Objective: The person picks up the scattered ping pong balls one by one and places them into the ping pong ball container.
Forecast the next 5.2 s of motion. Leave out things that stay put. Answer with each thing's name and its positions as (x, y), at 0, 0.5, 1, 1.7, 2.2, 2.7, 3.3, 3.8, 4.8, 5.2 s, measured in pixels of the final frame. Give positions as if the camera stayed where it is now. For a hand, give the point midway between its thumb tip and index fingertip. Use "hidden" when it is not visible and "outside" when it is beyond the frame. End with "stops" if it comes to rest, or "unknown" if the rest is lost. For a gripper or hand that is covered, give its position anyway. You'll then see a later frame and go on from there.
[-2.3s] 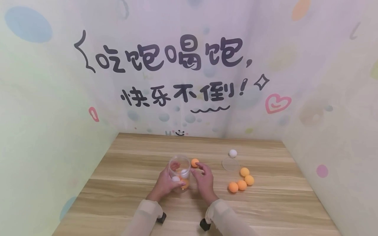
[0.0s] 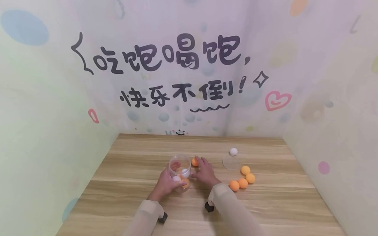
orange ping pong ball: (195, 162) (195, 163) (195, 166) (194, 168) (193, 172) (193, 174) (194, 176) (194, 177) stops
right hand: (192, 166) (192, 167) (192, 168) (191, 170) (190, 173) (191, 174) stops

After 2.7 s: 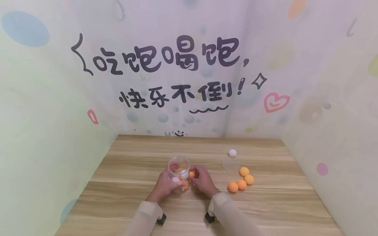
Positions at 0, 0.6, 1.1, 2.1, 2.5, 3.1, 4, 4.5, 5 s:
orange ping pong ball: (192, 174) (192, 176) (193, 178) (195, 178) (196, 178) (195, 176) (196, 174) (196, 168) (195, 166)
right hand: (190, 175) (190, 176) (191, 177) (192, 176) (193, 175) (194, 174) (194, 170) (195, 166) (193, 163)

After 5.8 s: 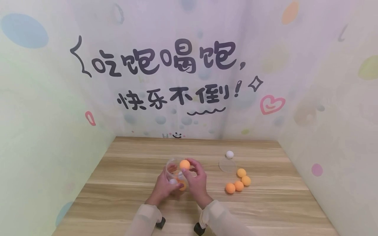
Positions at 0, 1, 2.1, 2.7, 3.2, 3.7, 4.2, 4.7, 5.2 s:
orange ping pong ball: (184, 165) (182, 166) (173, 174) stops
right hand: (184, 164) (181, 165) (183, 167) (184, 170) (186, 172) (188, 175) (191, 177) (193, 180) (195, 180)

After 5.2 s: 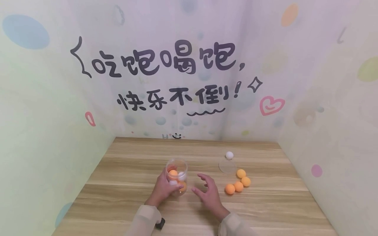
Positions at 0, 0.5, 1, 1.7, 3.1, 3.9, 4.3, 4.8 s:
right hand: (195, 181) (196, 181) (198, 182) (200, 185) (203, 186) (209, 184) stops

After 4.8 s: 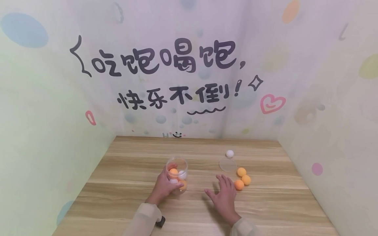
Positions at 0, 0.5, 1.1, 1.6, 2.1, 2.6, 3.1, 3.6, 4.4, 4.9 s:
orange ping pong ball: hidden (219, 186) (215, 187) (212, 188) (212, 186) (210, 185) (205, 183) (201, 180) (197, 179) (195, 177)
right hand: (210, 183) (210, 184) (210, 185) (209, 186) (209, 185) (207, 183) (203, 181) (198, 179) (194, 177) (193, 176)

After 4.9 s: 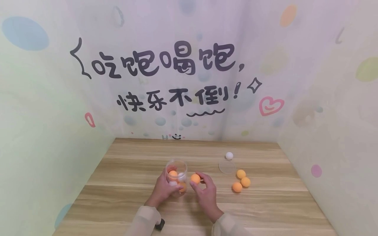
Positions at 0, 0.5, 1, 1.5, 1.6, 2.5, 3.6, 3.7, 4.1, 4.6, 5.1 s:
orange ping pong ball: (195, 179) (191, 176) (189, 174) (186, 170) (184, 169) (181, 168) (177, 182) stops
right hand: (192, 177) (189, 175) (187, 172) (184, 168) (183, 168) (178, 166) (182, 172) (182, 172) (185, 172) (187, 174) (191, 177)

